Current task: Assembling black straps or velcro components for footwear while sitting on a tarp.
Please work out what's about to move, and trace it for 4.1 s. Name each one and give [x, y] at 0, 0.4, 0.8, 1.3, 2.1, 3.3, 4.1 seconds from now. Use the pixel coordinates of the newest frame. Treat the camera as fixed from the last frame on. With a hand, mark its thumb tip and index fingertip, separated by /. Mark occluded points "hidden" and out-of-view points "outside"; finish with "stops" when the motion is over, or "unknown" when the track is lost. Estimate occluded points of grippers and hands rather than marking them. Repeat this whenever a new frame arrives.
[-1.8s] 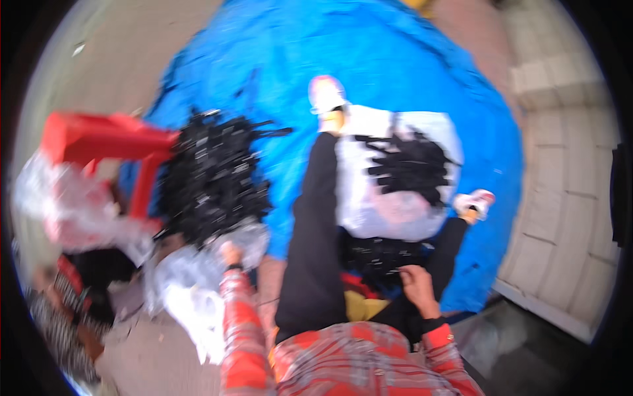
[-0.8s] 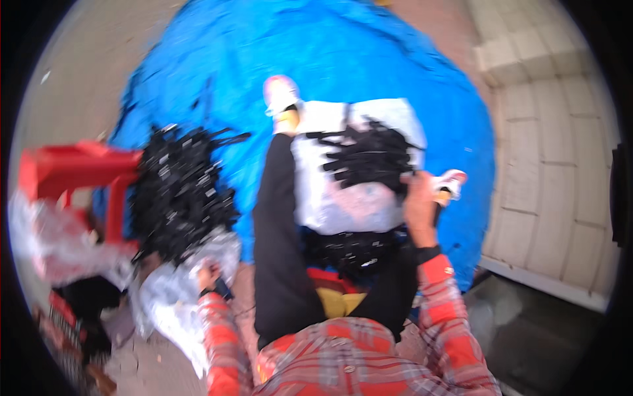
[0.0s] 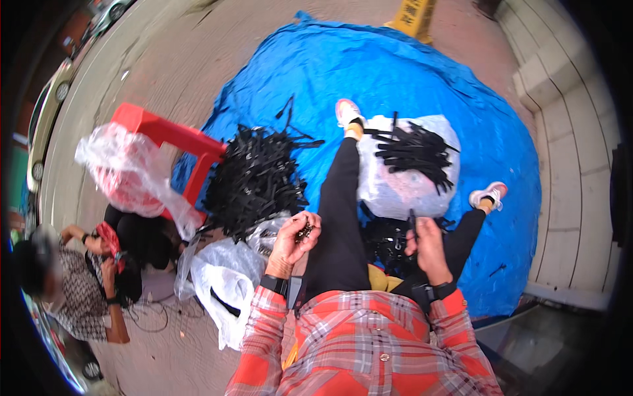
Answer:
handful of small metal buckles: [304, 233] [378, 241] [391, 240] [391, 244] [387, 249] [393, 253] [394, 249]
black velcro strap: [412, 222] [406, 244] [416, 249] [410, 256] [404, 253] [418, 246] [422, 248]
left hand: [302, 218]/[311, 224] [389, 231]/[395, 229] [403, 242]/[406, 236] [408, 244]/[407, 241] [405, 261]/[408, 252] [413, 251]/[412, 244] [412, 248]/[415, 244]
right hand: [420, 219]/[415, 221] [416, 248]/[413, 232] [421, 258]/[415, 246] [420, 265]/[411, 257] [419, 270]/[412, 273] [429, 241]/[419, 246] [435, 245]/[427, 249]

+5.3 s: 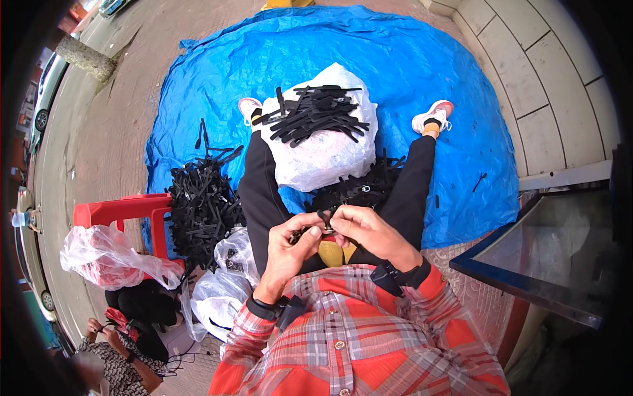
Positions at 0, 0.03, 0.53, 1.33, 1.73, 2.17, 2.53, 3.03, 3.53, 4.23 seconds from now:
handful of small metal buckles: [297, 236] [296, 234] [295, 234] [301, 239] [297, 234] [312, 234] [298, 232] [290, 220] [315, 223] hidden
black velcro strap: [325, 217] [325, 217] [320, 228] [326, 232] [326, 230] [332, 212] hidden hidden hidden hidden
black velcro strap: hidden hidden hidden hidden hidden hidden hidden [334, 118] [340, 186] [329, 243]
left hand: [323, 229]/[325, 216] [324, 231]/[325, 217] [324, 238]/[320, 224] [332, 242]/[328, 228] [326, 240]/[323, 211] [316, 212]/[326, 214] [303, 217]/[311, 215] [295, 206]/[300, 209] [326, 204]/[335, 200] [326, 233]/[327, 236]
right hand: [333, 223]/[335, 228] [335, 223]/[335, 232] [329, 225]/[319, 226] [333, 230]/[338, 219] [338, 223]/[340, 242] [346, 213]/[349, 219] [357, 144]/[358, 142] [335, 121]/[340, 118] [367, 191]/[365, 190] [343, 229]/[330, 221]

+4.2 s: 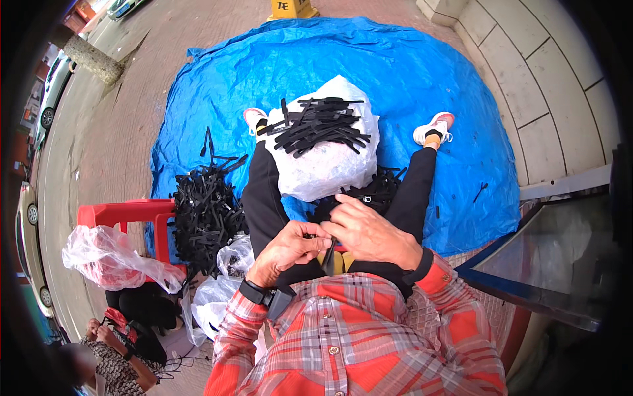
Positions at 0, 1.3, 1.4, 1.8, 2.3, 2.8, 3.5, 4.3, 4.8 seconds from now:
black velcro strap: [329, 250] [328, 233] [329, 232] [317, 236] [318, 239] [321, 230] [329, 221] [328, 221] [307, 221]
left hand: [327, 241]/[328, 244] [311, 228]/[318, 225] [313, 230]/[321, 226] [323, 242]/[324, 231] [327, 244]/[325, 235] [324, 234]/[320, 225] [317, 226]/[318, 220] [319, 226]/[321, 222] [308, 224]/[316, 213]
right hand: [344, 237]/[331, 229] [343, 239]/[336, 233] [342, 240]/[335, 232] [333, 236]/[330, 232] [331, 242]/[331, 245] [323, 226]/[329, 224] [329, 215]/[326, 224] [327, 219]/[326, 226] [320, 233]/[318, 220]

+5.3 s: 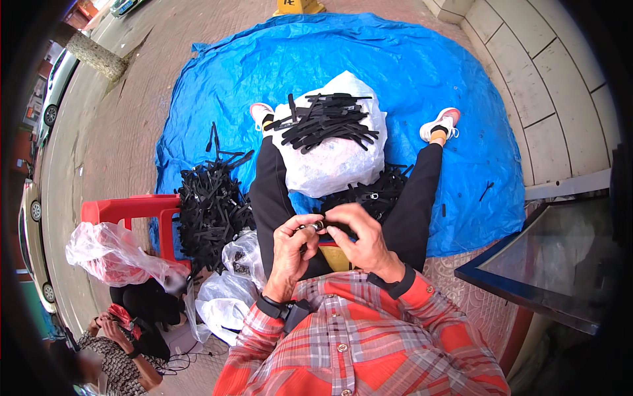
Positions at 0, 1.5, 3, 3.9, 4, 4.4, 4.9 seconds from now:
handful of small metal buckles: [305, 238] [309, 238] [314, 228] [295, 217] [298, 220] [298, 210] [321, 224]
black velcro strap: [324, 226] [334, 233] [358, 220] hidden hidden hidden hidden
black velcro strap: hidden hidden hidden [327, 136] [326, 137] [337, 158] [349, 201]
left hand: [310, 226]/[318, 218] [333, 236]/[332, 227] [331, 226]/[333, 219] [302, 210]/[307, 203] [303, 211]/[308, 202] [306, 204]/[309, 200] [322, 216]/[328, 207]
right hand: [334, 232]/[328, 223] [338, 226]/[336, 230] [368, 215]/[366, 218] [336, 141]/[333, 136] [335, 143]/[332, 139] [341, 165]/[336, 161] [359, 216]/[353, 202]

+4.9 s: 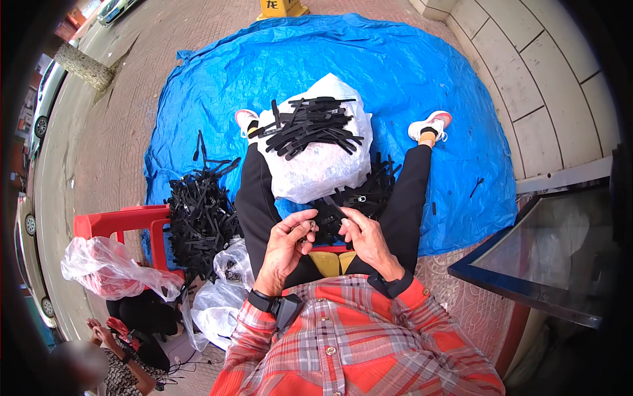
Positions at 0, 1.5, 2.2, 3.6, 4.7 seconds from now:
handful of small metal buckles: [308, 232] [295, 245] [292, 250] [300, 240] [293, 238]
black velcro strap: [335, 207] [315, 241] [306, 246] [320, 220] [320, 225]
left hand: [308, 223]/[314, 215] [315, 245]/[320, 234] [317, 247]/[315, 238] [317, 232]/[312, 221] [311, 229]/[314, 224]
right hand: [346, 222]/[340, 207] [329, 244]/[323, 243] [317, 245]/[318, 242] [318, 216]/[320, 220] [323, 218]/[320, 226]

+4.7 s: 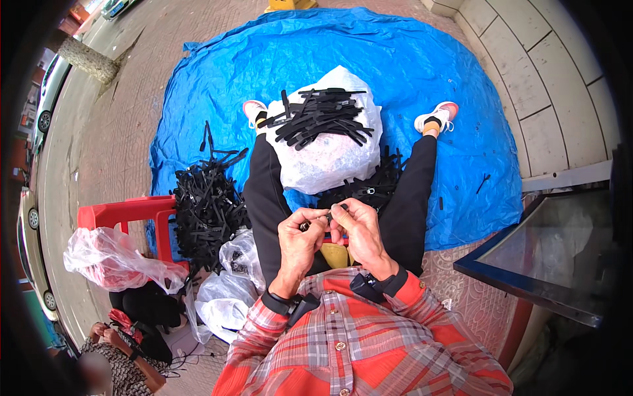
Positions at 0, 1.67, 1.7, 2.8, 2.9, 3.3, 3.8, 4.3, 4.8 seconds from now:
handful of small metal buckles: [305, 227] [306, 230] [307, 231] [318, 235] [320, 234] [314, 226] [306, 225] [304, 232] [304, 217]
black velcro strap: [332, 214] [328, 221] [328, 221] [331, 233] [332, 233] [366, 184] hidden hidden hidden
black velcro strap: hidden hidden hidden hidden hidden hidden hidden [355, 117] [352, 180]
left hand: [322, 218]/[326, 212] [330, 229]/[329, 223] [331, 230]/[330, 223] [340, 240]/[334, 232] [342, 242]/[335, 234] [321, 213]/[328, 208] [313, 212]/[317, 209] [312, 216]/[316, 214] [310, 211]/[316, 201]
right hand: [336, 207]/[332, 215] [332, 218]/[326, 221] [333, 217]/[329, 223] [338, 231]/[342, 236] [336, 232]/[345, 235] [378, 189]/[375, 194] [373, 136]/[373, 131] [364, 126]/[363, 119] [359, 188]/[362, 182]

